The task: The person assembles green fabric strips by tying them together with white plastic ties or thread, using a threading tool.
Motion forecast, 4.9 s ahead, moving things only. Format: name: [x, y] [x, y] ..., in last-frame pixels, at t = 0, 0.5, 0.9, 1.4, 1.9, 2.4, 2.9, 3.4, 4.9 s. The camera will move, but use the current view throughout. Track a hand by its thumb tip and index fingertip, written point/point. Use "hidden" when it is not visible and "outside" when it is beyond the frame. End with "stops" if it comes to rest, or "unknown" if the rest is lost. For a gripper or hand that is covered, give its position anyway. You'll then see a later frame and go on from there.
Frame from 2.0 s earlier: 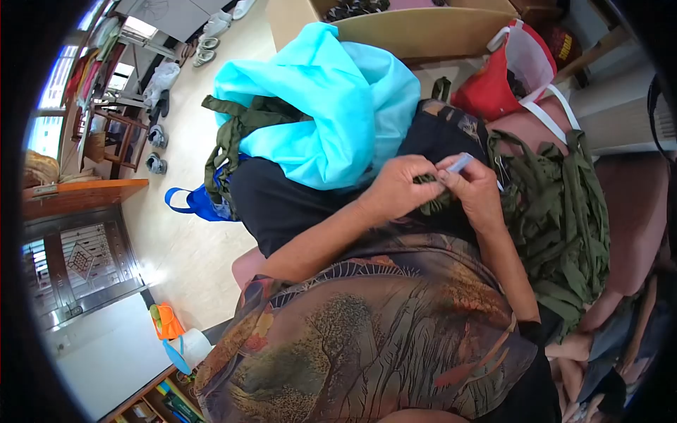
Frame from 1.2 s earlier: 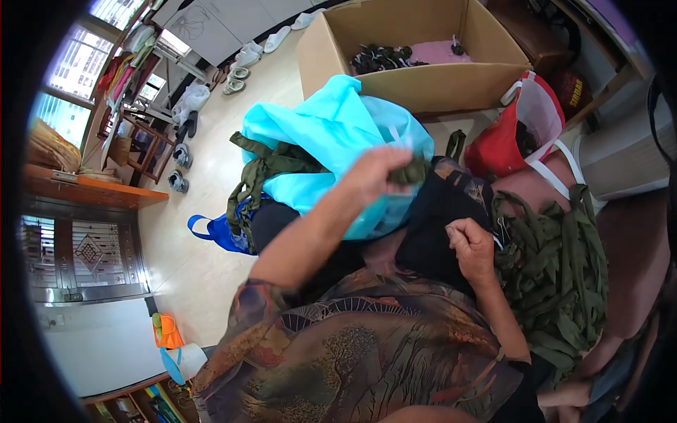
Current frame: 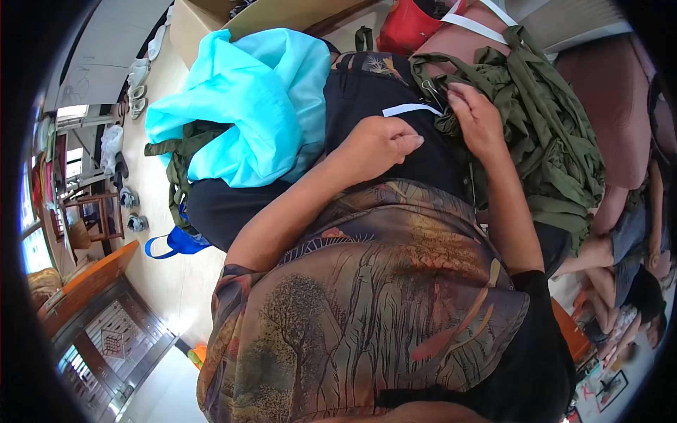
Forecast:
green scrunchie with white elastic: [449, 121] [451, 131] [424, 122] [403, 139] [394, 146] [366, 179] [369, 180] [369, 180] [385, 151]
black binder clip: [434, 93] [453, 112] [445, 103] [430, 118] [429, 131] [451, 130] hidden hidden hidden
left hand: [420, 137]/[418, 142] [441, 135]/[442, 118] [423, 165]/[436, 128] [401, 140]/[402, 134] [413, 149]/[404, 138] [387, 148]/[395, 151] [379, 140]/[391, 135] [380, 141]/[389, 131] [389, 163]/[391, 144]
right hand: [450, 101]/[451, 89] [468, 123]/[471, 117] [461, 106]/[462, 104] [436, 129]/[435, 102] [431, 137]/[435, 116] [455, 127]/[456, 115] [471, 183]/[476, 165] [386, 176]/[389, 169] [422, 132]/[418, 136]

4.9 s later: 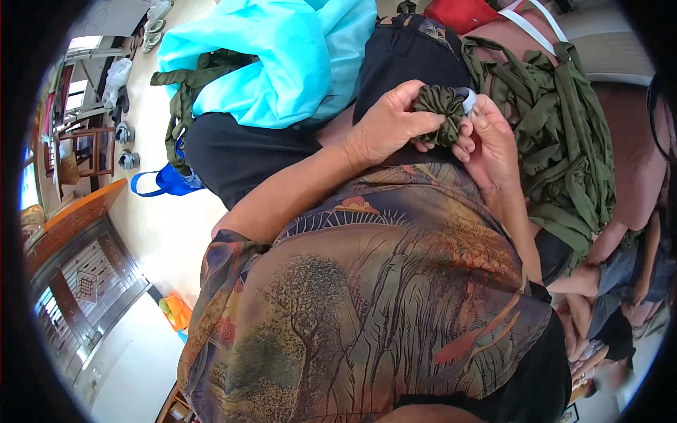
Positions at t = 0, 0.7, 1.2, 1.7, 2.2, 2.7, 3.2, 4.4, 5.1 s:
green scrunchie with white elastic: [439, 113] [425, 106] [435, 102] [430, 96] [428, 104] [444, 97] [432, 98] [431, 133] [439, 135]
left hand: [437, 128]/[442, 110] [426, 99]/[423, 88] [439, 108]/[440, 97] [417, 92]/[410, 78] [424, 77]/[437, 62] [433, 118]/[426, 90] [414, 123]/[413, 106] [440, 112]/[439, 116] [436, 112]/[433, 111]
right hand: [479, 106]/[472, 109] [455, 117]/[452, 116] [465, 113]/[457, 111] [464, 118]/[459, 119] [444, 123]/[440, 124] [475, 104]/[467, 104] [487, 110]/[481, 111] [464, 105]/[461, 93] [468, 103]/[462, 104]

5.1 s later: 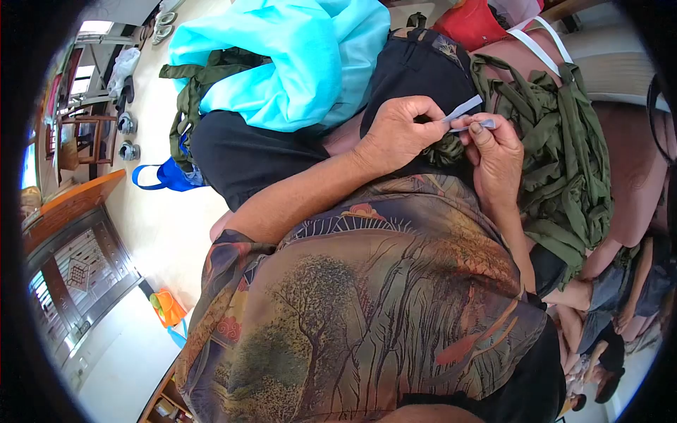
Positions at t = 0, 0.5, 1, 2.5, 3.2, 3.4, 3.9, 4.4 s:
green scrunchie with white elastic: [445, 149] [440, 162] [436, 160] [432, 152] [412, 116] [440, 139] [427, 131] [434, 112]
left hand: [444, 127]/[440, 126] [447, 139]/[455, 119] [446, 134]/[447, 137] [434, 121]/[434, 129] [364, 61]/[369, 68] [446, 99]/[448, 108] [424, 71]/[425, 82] [441, 114]/[440, 85]
right hand: [475, 121]/[469, 122] [458, 132]/[465, 127] [452, 130]/[460, 123] [447, 134]/[449, 129] [478, 161]/[480, 168] [467, 146]/[467, 152] [450, 161]/[462, 163] [452, 138]/[456, 148]

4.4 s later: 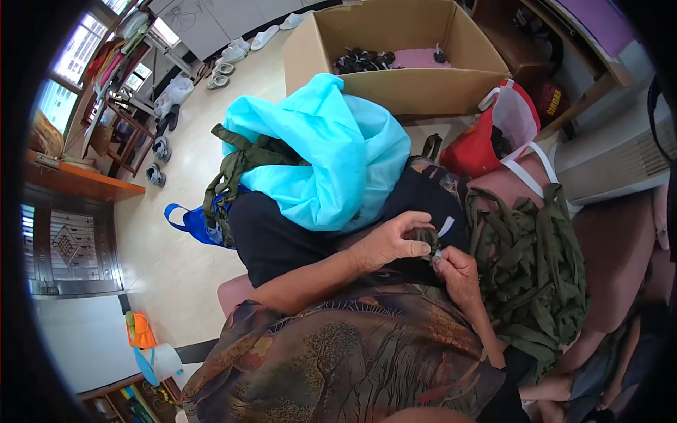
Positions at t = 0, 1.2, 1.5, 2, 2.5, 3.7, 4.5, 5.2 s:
green scrunchie with white elastic: [425, 241] [416, 229] [412, 223] [411, 231] [389, 239] [408, 241] [398, 229] [359, 51]
left hand: [429, 244]/[434, 220] [430, 230]/[422, 220] [425, 233]/[424, 216] [422, 247]/[421, 231] [397, 253]/[397, 240] [421, 251]/[420, 246] [406, 209]/[405, 210] [350, 33]/[341, 40]
right hand: [436, 261]/[438, 268] [443, 230]/[440, 234] [444, 232]/[439, 228] [425, 244]/[430, 235] [418, 250]/[424, 254] [434, 235]/[432, 237] [411, 259]/[417, 260] [429, 249]/[427, 250]

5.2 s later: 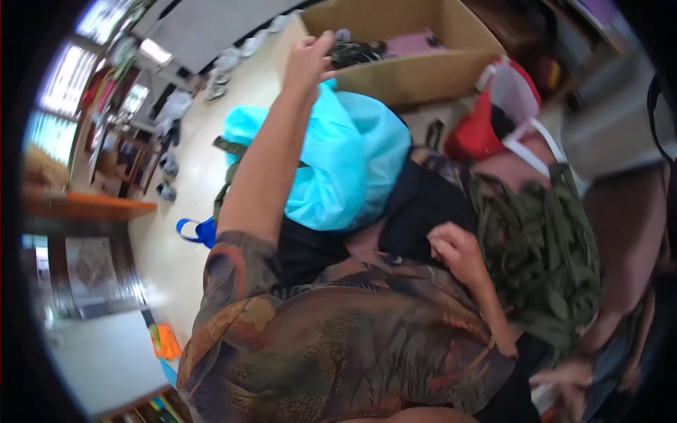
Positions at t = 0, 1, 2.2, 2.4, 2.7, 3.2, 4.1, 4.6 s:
long metal threading tool: hidden [487, 290] [520, 292] [567, 317] [572, 282] [537, 269] [533, 257] [530, 256]
bunch of long green fabric strips: [227, 169] [227, 169] [227, 169] [227, 169] [227, 169] [346, 170] [405, 154] [397, 165]
small bunch of green fabric strips: hidden hidden hidden hidden [363, 270] [363, 270] [363, 270] [330, 228]
left hand: [329, 33]/[323, 40] [414, 231]/[414, 235] [429, 240]/[429, 239] [495, 256]/[494, 255] [402, 234]/[406, 235] [353, 214]/[314, 190] [458, 168]/[454, 157] [324, 218]/[311, 218]
right hand: [435, 241]/[433, 241] [502, 316]/[505, 315] [519, 304]/[521, 305] [578, 310]/[578, 307] [572, 278]/[572, 276] [536, 271]/[537, 272] [532, 261]/[533, 259] [530, 259]/[531, 257]

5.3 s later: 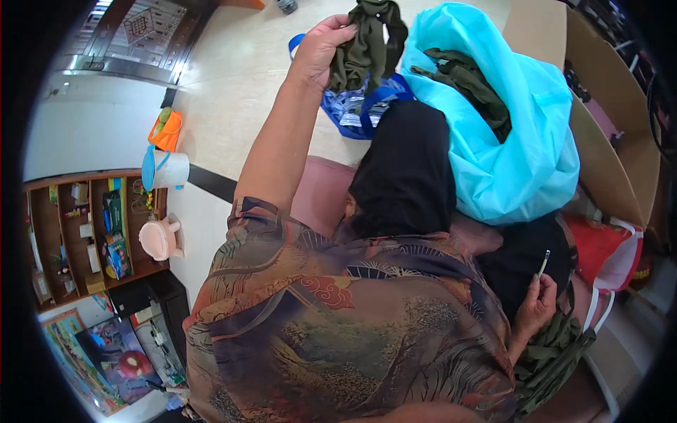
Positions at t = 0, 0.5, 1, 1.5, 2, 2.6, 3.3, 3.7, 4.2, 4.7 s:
long metal threading tool: [540, 274] [541, 279] [540, 279] [541, 273] [538, 269] [539, 267] [548, 319] [537, 385] [527, 365] [549, 324]
small bunch of green fabric strips: [367, 45] [459, 53] [490, 98] [526, 171] [518, 158] [518, 158] hidden hidden hidden hidden
large turquoise bag: [499, 122] [499, 122] [511, 131] [502, 127] [516, 135] stops
white elastic strips: hidden hidden hidden hidden [347, 87] [336, 89] [578, 271] [545, 348] [533, 326] [520, 308]
left hand: [353, 26]/[359, 20] [446, 30]/[446, 20] [540, 153]/[544, 130] [514, 183]/[513, 179] [346, 85]/[345, 80] [338, 87]/[338, 93] [613, 258]/[630, 210] [508, 349]/[510, 349] [511, 313]/[524, 310] [572, 301]/[566, 309]
right hand: [538, 277]/[539, 277] [540, 281]/[542, 280] [540, 278]/[543, 277] [539, 277]/[539, 277] [537, 271]/[536, 272] [538, 269]/[538, 270] [557, 313]/[556, 311] [543, 392]/[543, 392] [535, 361]/[537, 360] [539, 334]/[532, 336]

